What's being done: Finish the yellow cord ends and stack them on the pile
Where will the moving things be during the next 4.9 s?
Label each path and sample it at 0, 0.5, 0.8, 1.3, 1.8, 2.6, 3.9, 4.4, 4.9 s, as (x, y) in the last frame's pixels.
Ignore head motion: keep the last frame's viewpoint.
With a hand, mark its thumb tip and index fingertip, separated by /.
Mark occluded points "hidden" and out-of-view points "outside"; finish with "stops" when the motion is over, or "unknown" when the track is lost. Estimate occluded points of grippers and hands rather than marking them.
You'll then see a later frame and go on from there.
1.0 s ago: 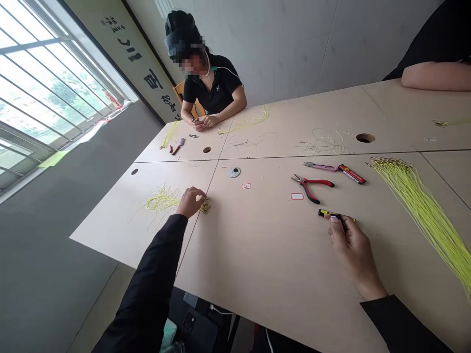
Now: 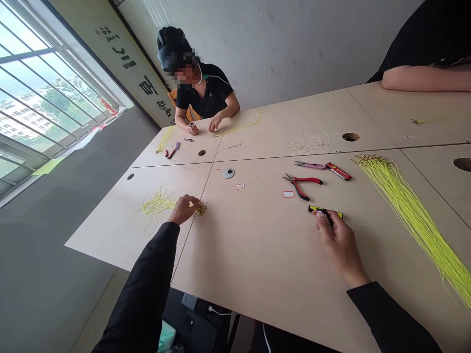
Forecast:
left hand: (201, 203)/(200, 206) (199, 200)/(198, 204) (199, 199)/(200, 202) (196, 199)/(196, 202) (198, 201)/(197, 205) (191, 197)/(192, 199) (166, 190)/(167, 190) unknown

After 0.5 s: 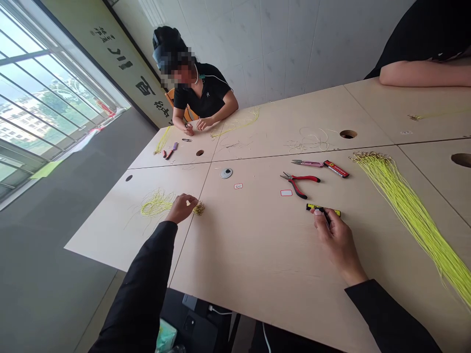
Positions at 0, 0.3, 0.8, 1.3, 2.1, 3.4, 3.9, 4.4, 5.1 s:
black and white lighter: (326, 217) (326, 215) (325, 215) (327, 216) (327, 216) (326, 216) (326, 217) (325, 215) (325, 206)
single yellow cord: hidden hidden hidden hidden hidden (167, 195) hidden hidden (241, 219)
left hand: (197, 201)/(197, 205) (197, 200)/(198, 203) (194, 200)/(194, 203) (196, 201)/(196, 206) (189, 198)/(190, 200) (164, 191)/(165, 191) unknown
right hand: (315, 211)/(310, 213) (316, 211)/(310, 214) (316, 211)/(311, 215) (315, 211)/(312, 216) (315, 211)/(311, 215) (315, 212)/(311, 216) (315, 211)/(312, 217) (319, 213)/(311, 210) (311, 201)/(308, 208)

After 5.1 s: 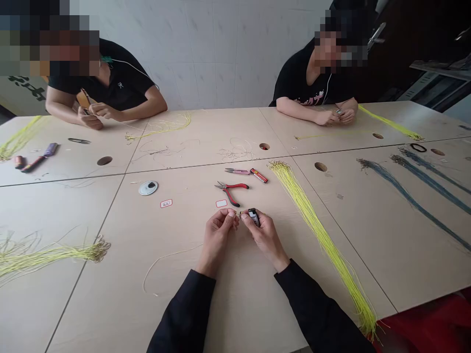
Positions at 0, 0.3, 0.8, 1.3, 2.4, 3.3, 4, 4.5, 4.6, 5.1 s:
black and white lighter: (255, 217) (256, 215) (260, 216) (270, 206) (275, 209) stops
yellow and black lighter: (244, 214) (244, 214) (244, 214) (244, 214) (259, 216) (259, 218) (256, 216) (257, 215) stops
left hand: (236, 211)/(237, 219) (238, 212)/(238, 219) (245, 219)/(244, 223) (239, 216)/(237, 221) (245, 219)/(242, 222) stops
right hand: (243, 214)/(242, 220) (244, 214)/(243, 219) (247, 215)/(249, 222) (269, 209)/(265, 197) (247, 217)/(244, 220) stops

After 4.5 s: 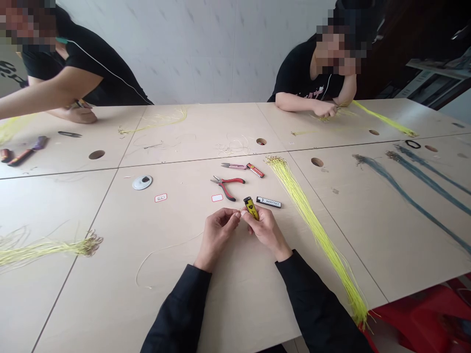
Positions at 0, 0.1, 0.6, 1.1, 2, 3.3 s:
right hand: (241, 211)/(242, 217) (241, 211)/(242, 217) (243, 209)/(241, 213) (242, 208)/(242, 215) (243, 209)/(242, 214) (248, 206)/(249, 207)

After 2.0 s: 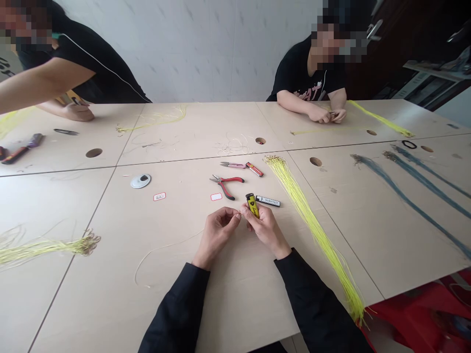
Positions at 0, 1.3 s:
right hand: (241, 208)/(241, 213) (247, 205)/(248, 206)

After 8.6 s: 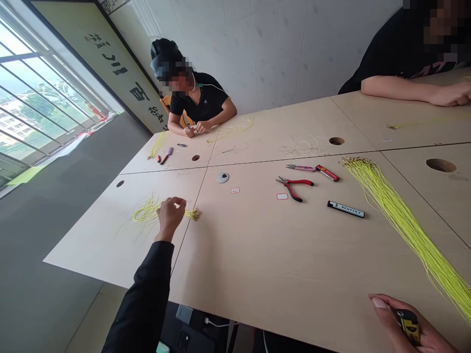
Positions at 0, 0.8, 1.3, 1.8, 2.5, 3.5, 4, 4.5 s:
yellow and black lighter: hidden (343, 226) (323, 207) (329, 205) (325, 208) (323, 209) (318, 208) (324, 208)
single yellow cord: (155, 209) (227, 207) (232, 208) (238, 207) stops
left hand: (184, 201)/(185, 205) (283, 185)/(284, 192) (298, 199)/(299, 206) (306, 208)/(307, 207) (306, 206)/(305, 211) (307, 206)/(306, 212) (304, 207)/(306, 212) (306, 206)/(306, 207)

